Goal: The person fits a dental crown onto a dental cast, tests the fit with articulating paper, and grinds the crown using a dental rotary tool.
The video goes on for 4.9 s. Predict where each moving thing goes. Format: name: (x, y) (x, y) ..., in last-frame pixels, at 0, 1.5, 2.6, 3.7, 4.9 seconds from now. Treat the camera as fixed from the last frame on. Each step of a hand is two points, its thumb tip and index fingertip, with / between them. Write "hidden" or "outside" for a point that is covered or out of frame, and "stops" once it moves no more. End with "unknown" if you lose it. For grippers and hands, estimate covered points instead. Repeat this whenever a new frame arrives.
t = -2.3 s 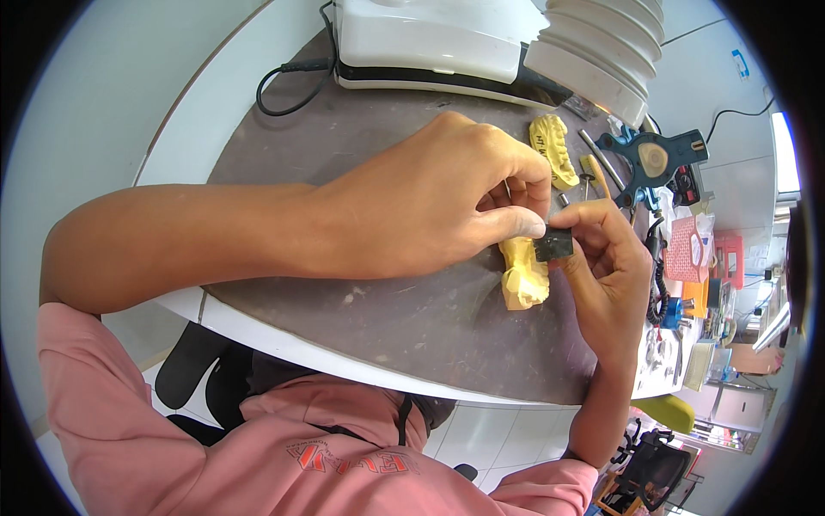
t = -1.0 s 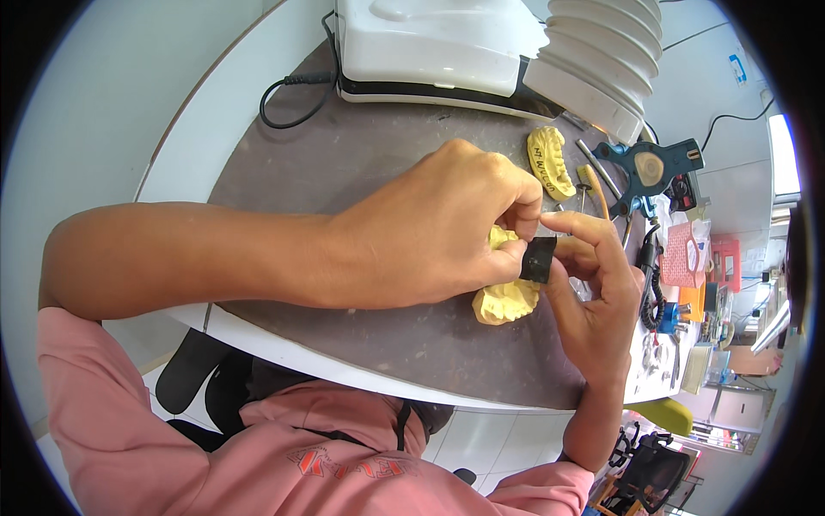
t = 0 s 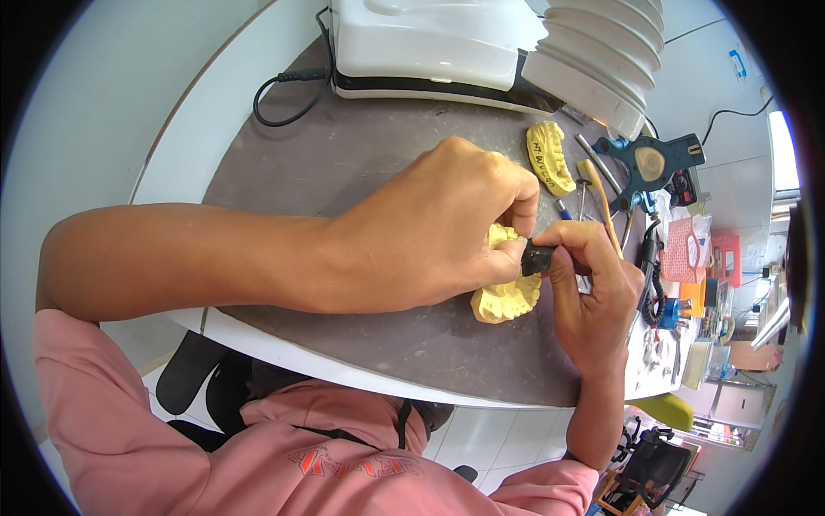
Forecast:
yellow horseshoe dental cast: (511, 284) (470, 225) (503, 240) stops
black articulating paper square: (538, 258) (610, 271) stops
black and silver rotary handpiece: hidden (635, 283) (629, 363) (619, 374) (610, 369)
small white dental crown: hidden (470, 178) (482, 192) stops
left hand: (504, 245)/(505, 224) (443, 196)/(480, 165) (602, 432)/(593, 395) (591, 435)/(593, 393) (593, 435)/(593, 397)
right hand: (545, 246)/(542, 235) (637, 313)/(632, 287) (621, 365)/(640, 349) (632, 214)/(633, 216) (696, 265)/(684, 249)

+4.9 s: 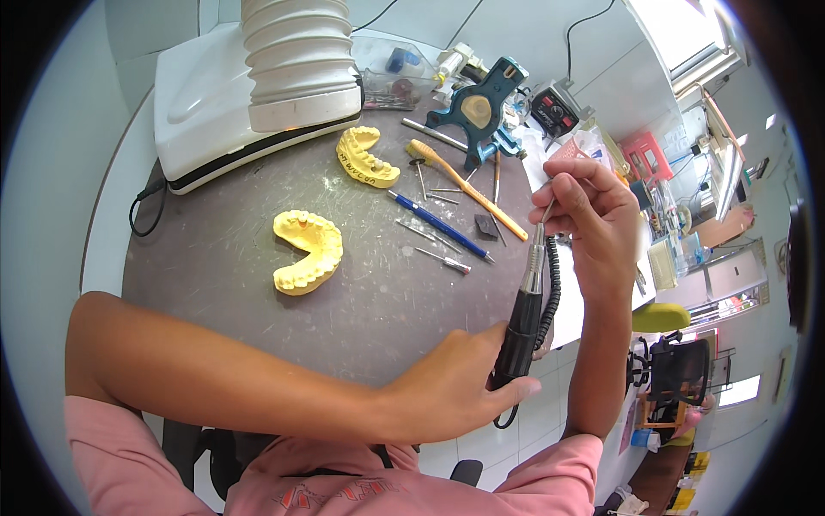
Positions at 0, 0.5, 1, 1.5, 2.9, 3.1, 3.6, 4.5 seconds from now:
black and silver rotary handpiece: (525, 316) (526, 316) (523, 308) (522, 306) (487, 416) (529, 376) (506, 204) (476, 240)
small white dental crown: (316, 219) (316, 219) (316, 219) (316, 219) hidden hidden (331, 211) (352, 191)
small white-tipped grinding bur: (548, 212) (544, 214) (531, 211) (529, 212) (432, 499) (413, 368) (388, 144) (381, 173)
left hand: (536, 386)/(523, 350) (537, 386)/(521, 354) (534, 380)/(520, 352) (537, 375)/(516, 357) (494, 367)/(538, 355) (316, 257)/(332, 202) (324, 221)/(322, 203) (350, 198)/(352, 183)
right hand: (560, 174)/(545, 167) (547, 181)/(530, 175) (533, 195)/(528, 193) (553, 211)/(539, 222) (490, 462)/(443, 463) (495, 401)/(440, 361) (447, 164)/(421, 144) (402, 218)/(409, 186)

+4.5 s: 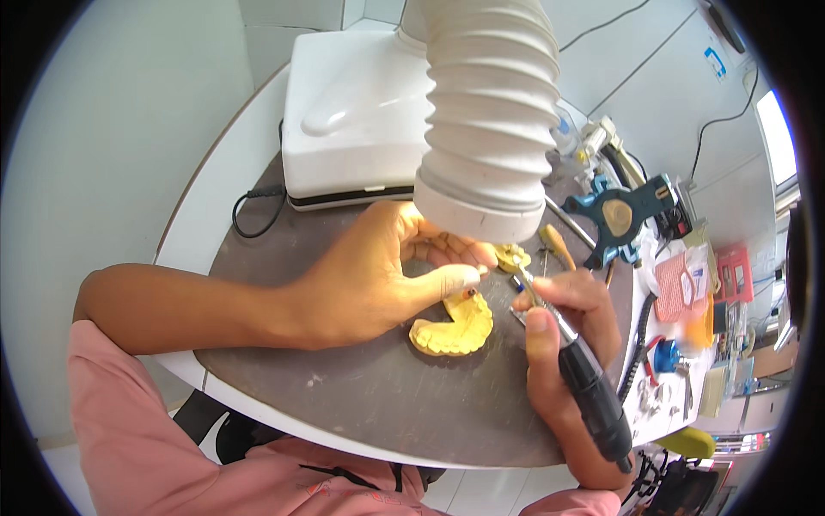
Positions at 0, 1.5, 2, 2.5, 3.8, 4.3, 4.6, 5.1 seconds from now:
black and silver rotary handpiece: (579, 364) (546, 372) (545, 370) (626, 368) (689, 200) (700, 413) (565, 377) (552, 372)
small white dental crown: (482, 270) (494, 273) (490, 272) (458, 267) hidden (487, 272) (490, 280) (493, 287)
small white-tipped grinding bur: (517, 262) (490, 267) (487, 268) hidden hidden hidden (512, 261) (493, 277)
left hand: (481, 284)/(486, 262) (477, 279)/(487, 271) (478, 275)/(481, 279) (461, 268)/(464, 263) (474, 291)/(477, 279) (476, 275)/(485, 273) (475, 280)/(483, 277) (479, 283)/(486, 279)
right hand: (521, 316)/(539, 286) (483, 329)/(525, 299) (478, 327)/(519, 299) (601, 314)/(638, 284) (687, 209)/(692, 222) (715, 320)/(708, 276) (501, 321)/(546, 297) (490, 341)/(537, 308)

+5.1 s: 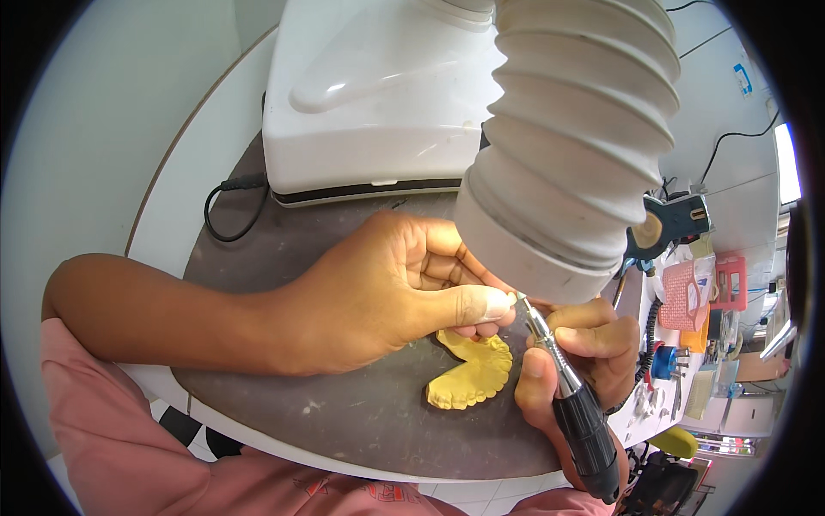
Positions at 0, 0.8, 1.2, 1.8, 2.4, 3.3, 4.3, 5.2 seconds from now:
left hand: (510, 309)/(512, 297) (507, 309)/(505, 302) (508, 308)/(504, 302) (506, 301)/(500, 299) (502, 301)/(498, 295) (500, 292)/(515, 272) (506, 299)/(507, 283) (501, 298)/(500, 282)
right hand: (513, 369)/(566, 336) (503, 368)/(558, 335) (497, 372)/(556, 338) (500, 367)/(555, 336) (491, 358)/(548, 337) (508, 357)/(567, 334) (493, 357)/(554, 335) (500, 352)/(552, 338)

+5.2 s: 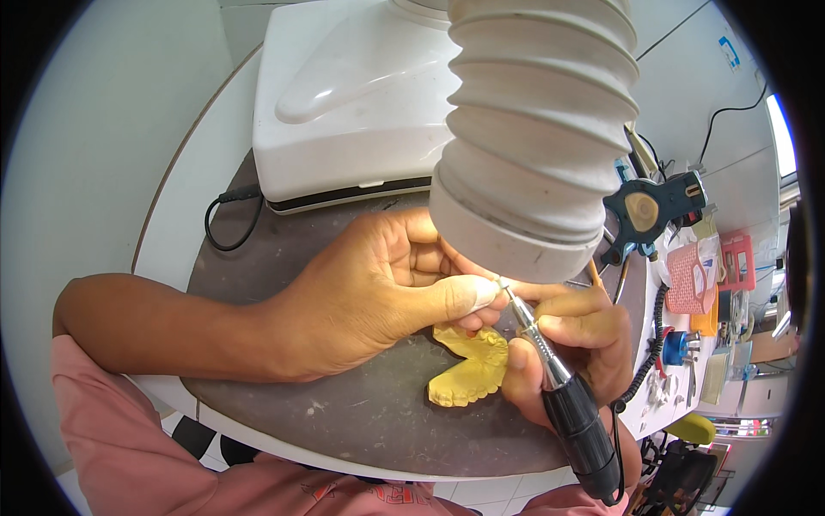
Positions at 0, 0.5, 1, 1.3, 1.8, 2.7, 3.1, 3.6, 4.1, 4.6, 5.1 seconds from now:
black and silver rotary handpiece: (567, 400) (565, 399) (564, 403) (563, 403) (583, 409) (643, 335) (636, 339) (636, 346) stops
small white dental crown: (498, 285) (495, 289) (493, 295) (494, 295) (497, 296) hidden hidden hidden (464, 279) (474, 308) (471, 309)
small white-tipped grinding bur: (505, 285) (509, 286) (499, 290) (501, 290) (526, 291) hidden hidden hidden hidden hidden hidden
left hand: (492, 287)/(493, 273) (490, 297)/(482, 283) (491, 301)/(482, 283) (489, 305)/(483, 287) (494, 305)/(496, 289) (456, 249)/(450, 239) (426, 219)/(449, 217) (424, 218)/(444, 216) (451, 290)/(449, 274) (458, 310)/(465, 299) (458, 322)/(466, 302)
right hand: (497, 343)/(546, 325) (488, 352)/(546, 322) (489, 350)/(538, 324) (489, 352)/(538, 326) (510, 354)/(563, 327) (629, 338)/(642, 320) (636, 331)/(640, 329) (666, 343)/(672, 329) (586, 323)/(595, 294) (454, 398)/(507, 318) (459, 394)/(506, 321)

